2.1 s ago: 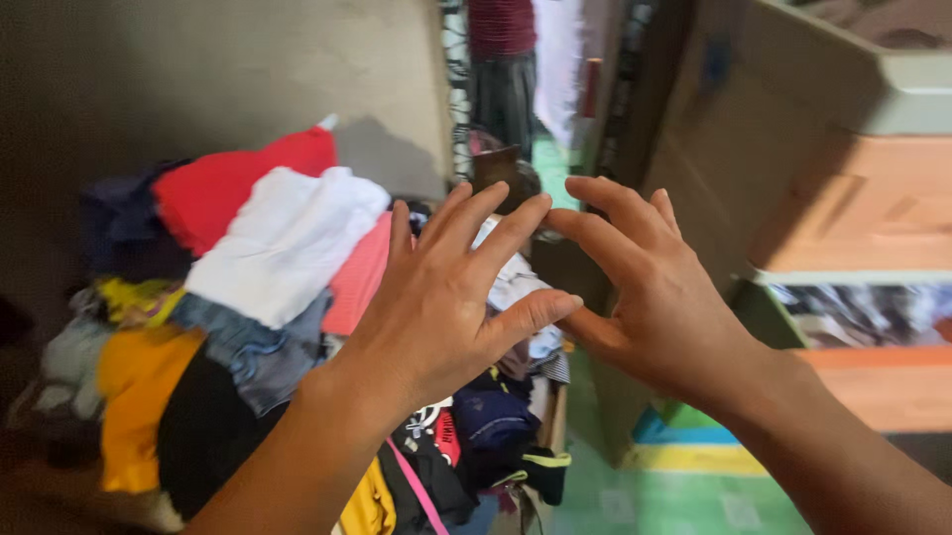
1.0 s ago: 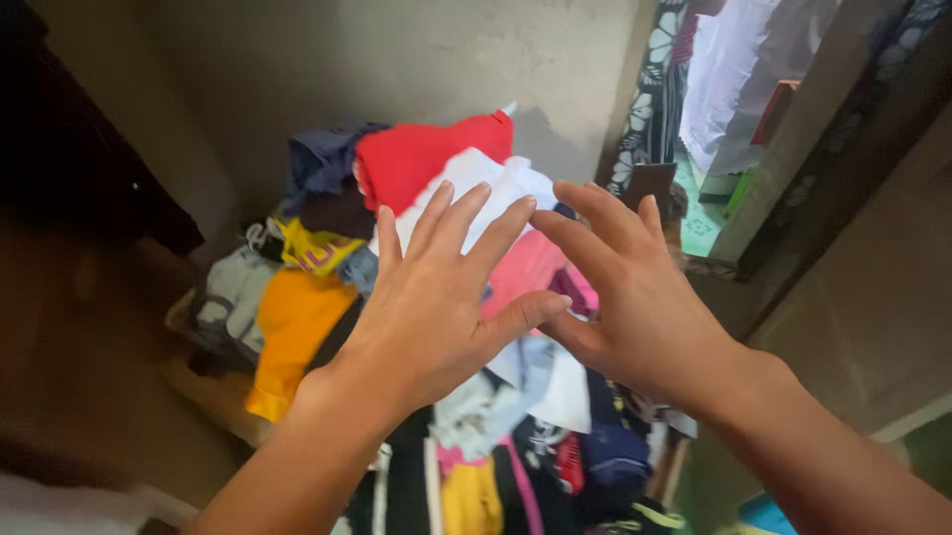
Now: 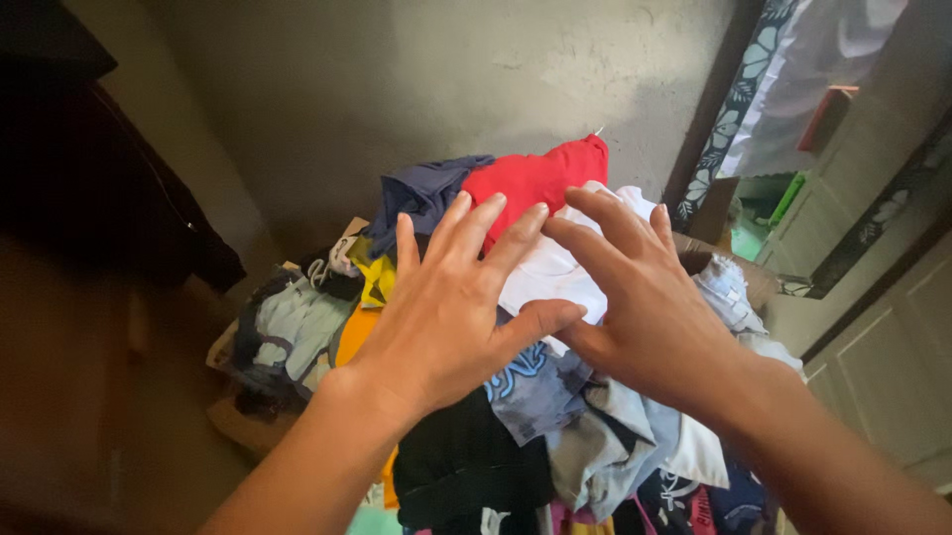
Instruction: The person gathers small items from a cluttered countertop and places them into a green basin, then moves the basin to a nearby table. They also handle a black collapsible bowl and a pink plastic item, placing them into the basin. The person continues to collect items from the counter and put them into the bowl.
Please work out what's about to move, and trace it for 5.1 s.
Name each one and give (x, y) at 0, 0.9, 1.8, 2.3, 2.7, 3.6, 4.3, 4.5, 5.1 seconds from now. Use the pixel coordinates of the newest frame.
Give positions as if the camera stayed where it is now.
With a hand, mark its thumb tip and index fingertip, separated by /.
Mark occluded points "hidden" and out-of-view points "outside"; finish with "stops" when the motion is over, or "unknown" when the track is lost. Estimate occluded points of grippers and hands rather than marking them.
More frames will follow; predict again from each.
left hand: (575, 316)/(536, 210) (539, 212)/(512, 147) (494, 210)/(507, 169) (499, 252)/(501, 187) (502, 266)/(499, 196) (551, 268)/(570, 205) (553, 270)/(567, 207) (555, 269)/(567, 206) (560, 274)/(571, 203)
right hand: (557, 317)/(544, 213) (532, 249)/(541, 176) (453, 241)/(484, 148) (477, 220)/(502, 172) (478, 227)/(503, 185) (562, 250)/(598, 218) (570, 289)/(608, 248) (576, 301)/(622, 253) (592, 319)/(645, 274)

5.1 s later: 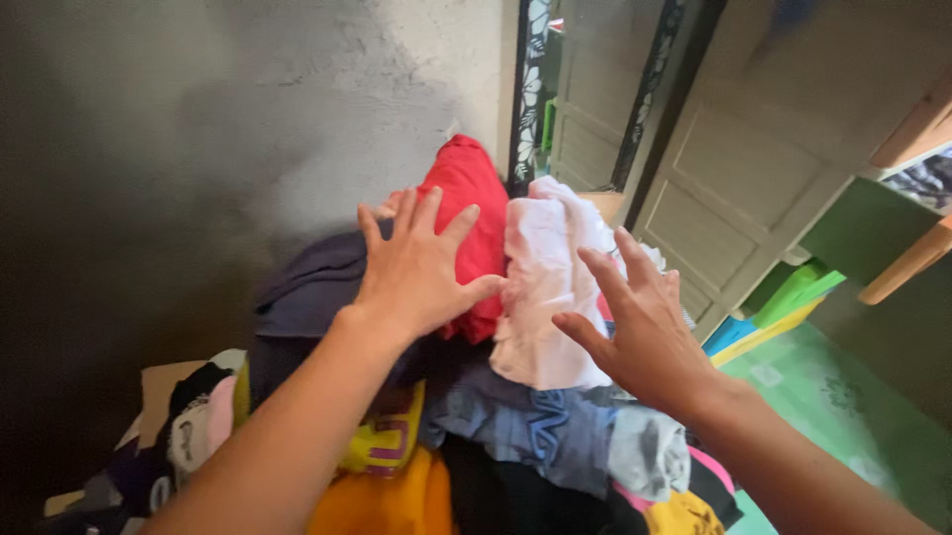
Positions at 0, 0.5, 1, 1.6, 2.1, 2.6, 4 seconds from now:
left hand: (497, 288)/(469, 205) (672, 353)/(664, 251) outside outside outside outside outside
right hand: (560, 321)/(584, 250) (708, 369)/(740, 274) outside outside outside outside outside

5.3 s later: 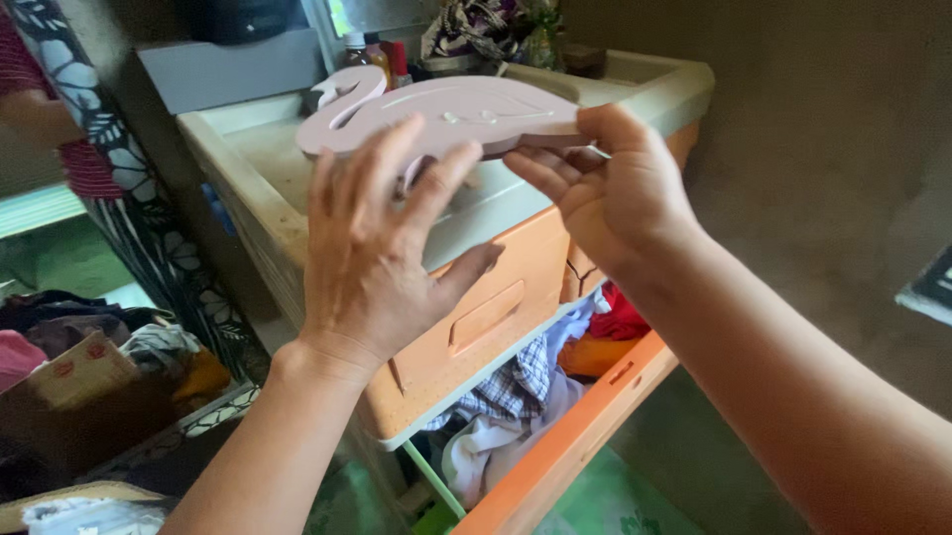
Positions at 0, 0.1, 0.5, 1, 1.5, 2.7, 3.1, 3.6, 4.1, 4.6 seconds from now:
pink wooden flamingo figure: (443, 116) (462, 114) (569, 150) (769, 221) outside hidden hidden hidden hidden hidden
left hand: (497, 253)/(469, 143) (510, 245)/(461, 125) (599, 244)/(511, 118) (689, 230)/(568, 137) (904, 294)/(805, 166) unknown
right hand: (587, 114)/(554, 115) (618, 122)/(586, 118) (763, 179)/(704, 170) outside/(944, 278) outside unknown

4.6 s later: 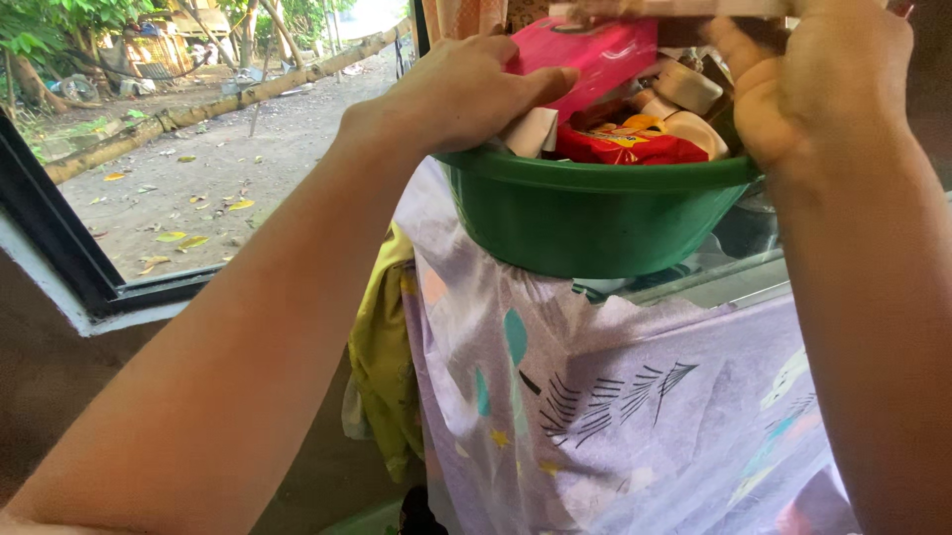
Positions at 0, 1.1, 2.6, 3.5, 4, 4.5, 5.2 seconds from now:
pink wooden flamingo figure: (677, 7) (677, 31) (637, 105) hidden hidden hidden hidden
left hand: (563, 76)/(507, 79) (614, 141)/(564, 78) (520, 260)/(484, 143) (297, 384)/(284, 267) outside/(76, 397) outside outside
right hand: outside (683, 97)/(739, 57) (576, 249)/(585, 215) (284, 390)/(272, 355) (69, 534)/(18, 464) outside outside

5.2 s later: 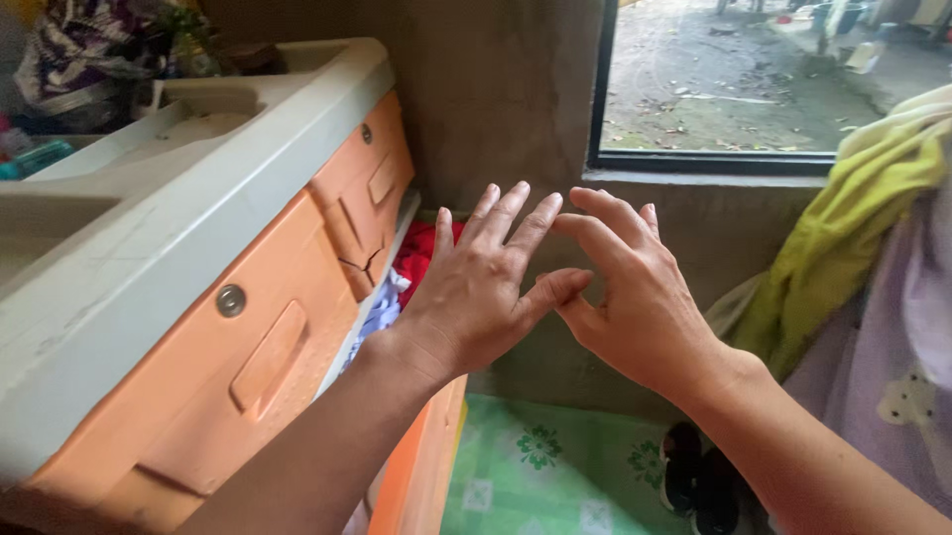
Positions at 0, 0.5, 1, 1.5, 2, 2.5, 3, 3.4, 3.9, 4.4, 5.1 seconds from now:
left hand: (583, 285)/(550, 193) (543, 287)/(489, 199) (541, 307)/(456, 223) (544, 370)/(445, 295) (453, 480)/(339, 394) outside unknown
right hand: (565, 287)/(552, 218) (523, 295)/(497, 231) (517, 318)/(479, 255) (521, 371)/(477, 331) (447, 474)/(367, 441) outside unknown

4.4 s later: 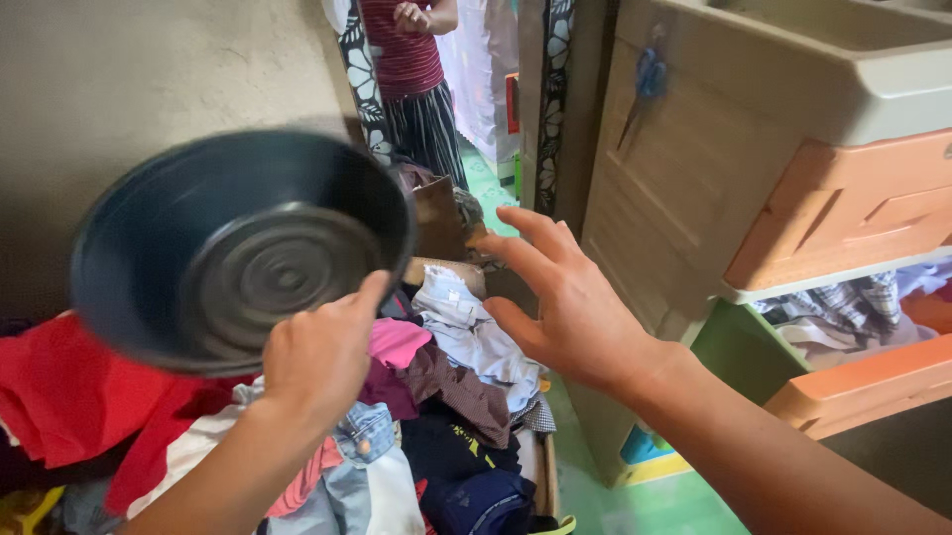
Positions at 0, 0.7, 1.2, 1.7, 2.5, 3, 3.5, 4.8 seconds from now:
black plastic basin: (245, 250) (503, 161) (581, 151) (667, 212) outside outside outside outside
left hand: (355, 323)/(377, 280) (585, 325)/(679, 269) (656, 335)/(793, 290) (640, 381)/(752, 358) (838, 473)/outside outside outside outside
right hand: (489, 309)/(480, 245) (736, 300)/(741, 209) (844, 343)/(875, 258) (859, 301)/(879, 250) outside outside outside outside

